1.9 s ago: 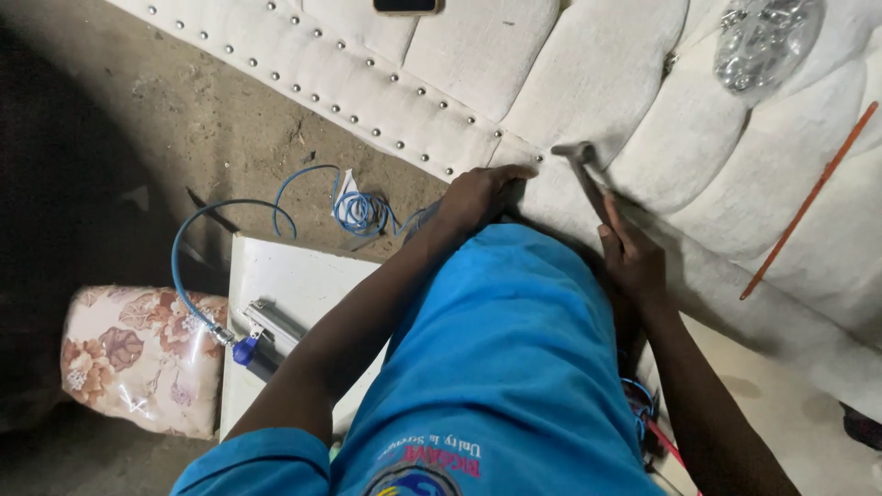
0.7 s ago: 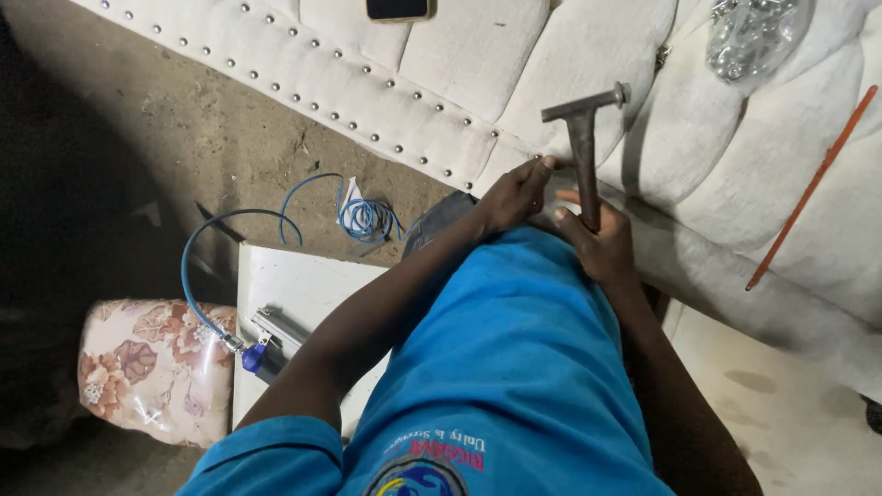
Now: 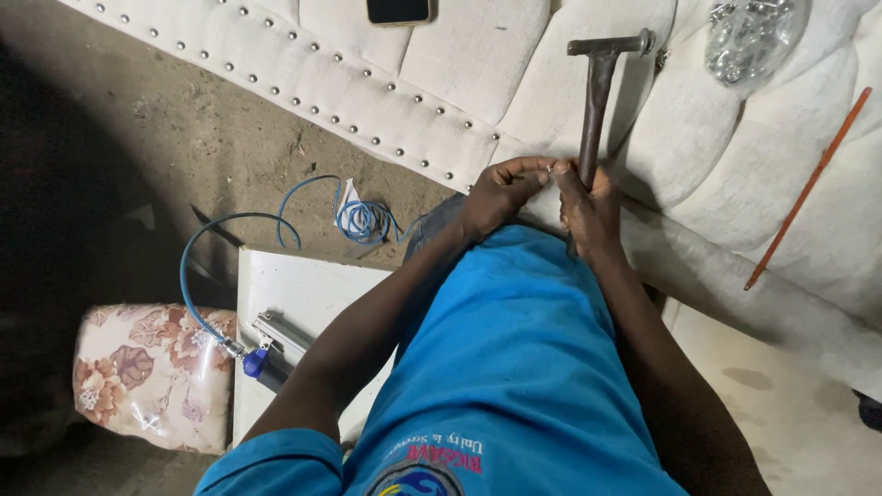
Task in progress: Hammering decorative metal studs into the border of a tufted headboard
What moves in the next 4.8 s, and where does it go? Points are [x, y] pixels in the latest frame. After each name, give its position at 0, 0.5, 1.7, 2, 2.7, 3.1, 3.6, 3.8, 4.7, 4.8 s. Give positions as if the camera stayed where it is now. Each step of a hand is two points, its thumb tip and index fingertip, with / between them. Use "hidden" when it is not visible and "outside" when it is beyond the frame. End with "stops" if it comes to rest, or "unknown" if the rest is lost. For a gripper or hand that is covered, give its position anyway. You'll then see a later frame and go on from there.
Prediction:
metal tack hammer: [594, 113] [590, 111] [573, 174] [567, 183] [584, 187] [566, 185] [565, 183] [566, 179] [577, 185] [571, 185]
silver dome stud: [549, 168] [546, 164] [523, 144] stops
left hand: [553, 167]/[561, 162] [553, 164]/[555, 151] [516, 146]/[516, 140] [511, 147]/[515, 141] [508, 145]/[514, 137] [508, 146]/[514, 140] [509, 146]/[516, 140] [509, 149]/[514, 142] [489, 172]/[488, 166] [489, 172]/[490, 166]
right hand: [562, 160]/[556, 177] [558, 158]/[553, 173] [600, 207]/[585, 197] [588, 215]/[579, 202] [588, 229]/[597, 193] [577, 223]/[584, 185] [575, 225]/[585, 187] [576, 226]/[582, 188] [576, 224]/[590, 183] [578, 218]/[592, 177]

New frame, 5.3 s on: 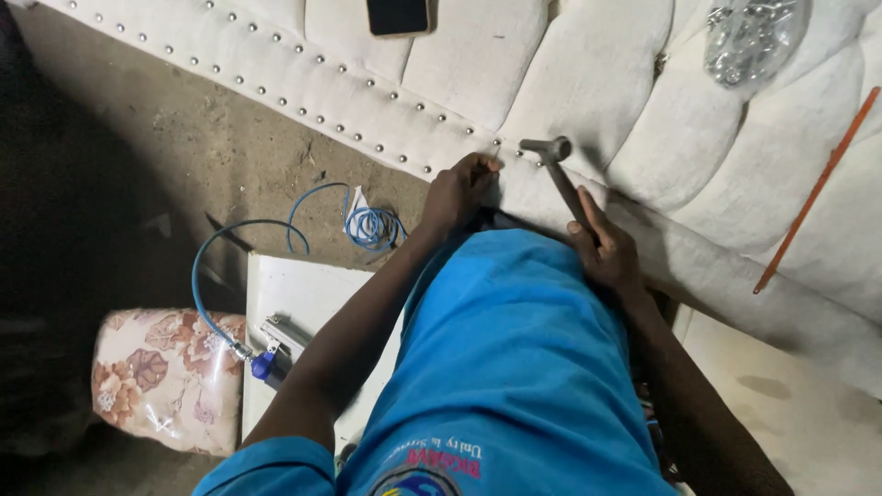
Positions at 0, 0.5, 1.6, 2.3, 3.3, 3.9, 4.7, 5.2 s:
metal tack hammer: [565, 187] [563, 184] [654, 159] [650, 164] [627, 213] [616, 223] [625, 216] [656, 219]
silver dome stud: hidden hidden [597, 207] [592, 189] [585, 184] [587, 184] [580, 185] [580, 185]
left hand: [491, 178]/[492, 171] [496, 175]/[498, 169] [603, 192]/[593, 225] [605, 196]/[601, 190] [584, 189]/[581, 181] [583, 189]/[577, 183] [571, 194]/[570, 185] [553, 212]/[554, 206]
right hand: [569, 223]/[578, 184] [576, 219]/[580, 182] [615, 207]/[600, 216] [619, 205]/[608, 220] [630, 255]/[642, 225] [626, 261]/[640, 232] [622, 253]/[633, 232] [634, 258]/[652, 236]

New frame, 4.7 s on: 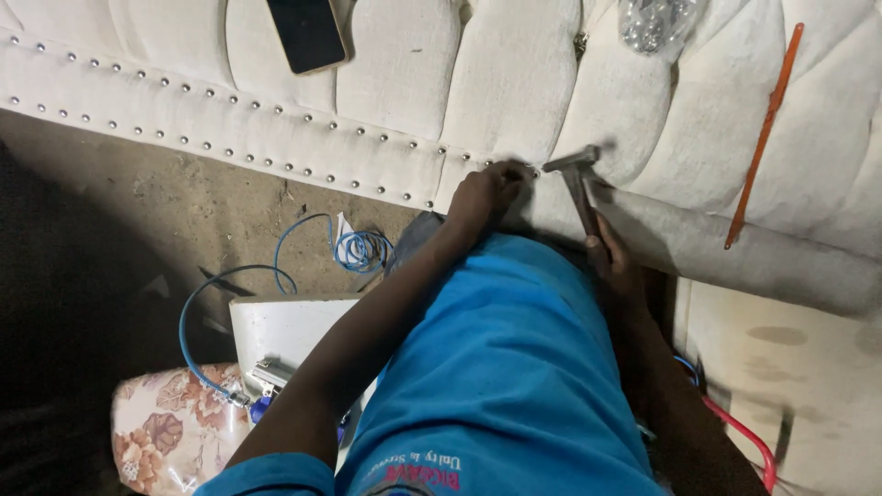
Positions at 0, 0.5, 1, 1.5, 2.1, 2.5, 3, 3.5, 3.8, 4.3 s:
metal tack hammer: [580, 197] [613, 194] [579, 202] [570, 206] [566, 159] [589, 139] [587, 137] [627, 170] [603, 179] [562, 195]
silver dome stud: hidden hidden hidden hidden hidden [545, 194] [521, 170] [511, 164] stops
left hand: [523, 186]/[523, 176] [510, 206]/[511, 200] [510, 206]/[512, 201] [511, 205]/[510, 198] [560, 175]/[566, 207] [548, 192]/[554, 191] [525, 168]/[526, 164] [503, 169]/[508, 159] stops
right hand: [583, 234]/[593, 210] [598, 236]/[613, 210] [584, 238]/[594, 211] [580, 240]/[589, 211] [542, 206]/[542, 215] [553, 188]/[550, 193] [556, 185]/[555, 188] [590, 210]/[594, 213] [577, 222]/[580, 224] [579, 229]/[581, 214]

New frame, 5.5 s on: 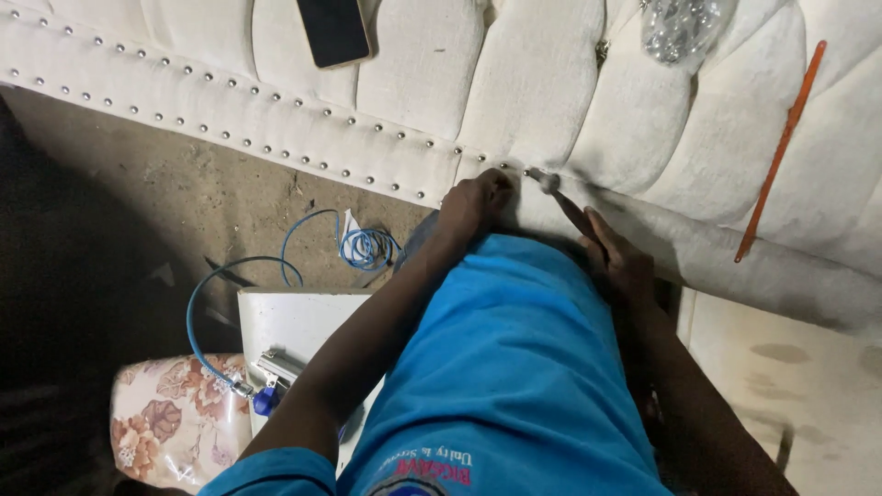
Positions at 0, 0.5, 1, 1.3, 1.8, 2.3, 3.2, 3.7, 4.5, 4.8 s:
metal tack hammer: [569, 208] [564, 197] [578, 219] [592, 208] [643, 210] [634, 199] [663, 194] [705, 191] [731, 185] [728, 180]
left hand: [507, 190]/[509, 179] [507, 191]/[506, 183] [506, 192]/[505, 184] [516, 189]/[518, 178] [571, 239]/[561, 237] [638, 196]/[636, 217] [623, 195]/[625, 241] [621, 213]/[605, 242] [575, 207]/[581, 198] [580, 206]/[584, 197]
right hand: [587, 241]/[595, 209] [577, 235]/[584, 204] [578, 237]/[589, 207] [591, 240]/[601, 214] [636, 251]/[635, 233] [600, 242]/[603, 227] [608, 240]/[609, 240] [617, 240]/[637, 239] [658, 204]/[672, 211] [654, 202]/[671, 208]

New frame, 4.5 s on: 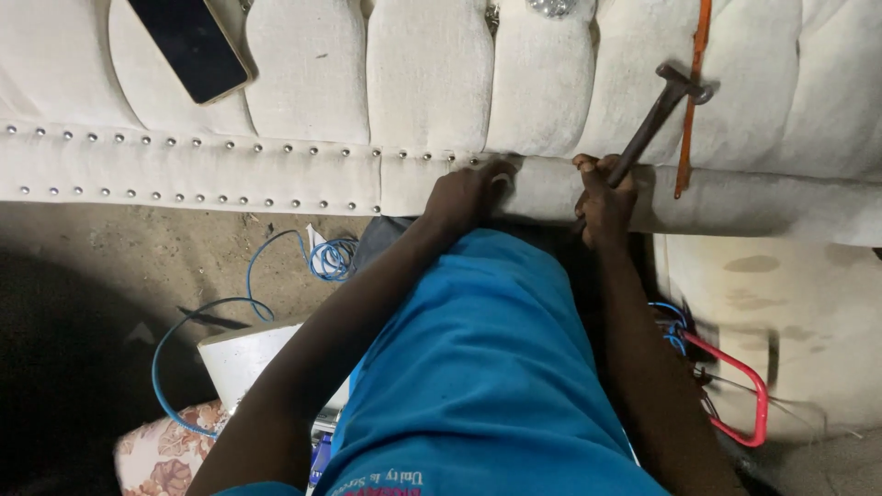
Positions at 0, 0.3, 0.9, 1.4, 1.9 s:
metal tack hammer: [649, 127] [644, 123] [634, 121] [610, 192] [627, 205]
left hand: [504, 184]/[509, 172] [509, 181]/[512, 170] [559, 177]/[566, 160] [544, 181]/[551, 161] [550, 181]/[551, 167]
right hand: [585, 161]/[601, 164] [579, 161]/[597, 162] [572, 163]/[589, 167] [619, 235]/[600, 220] [610, 245]/[584, 261]

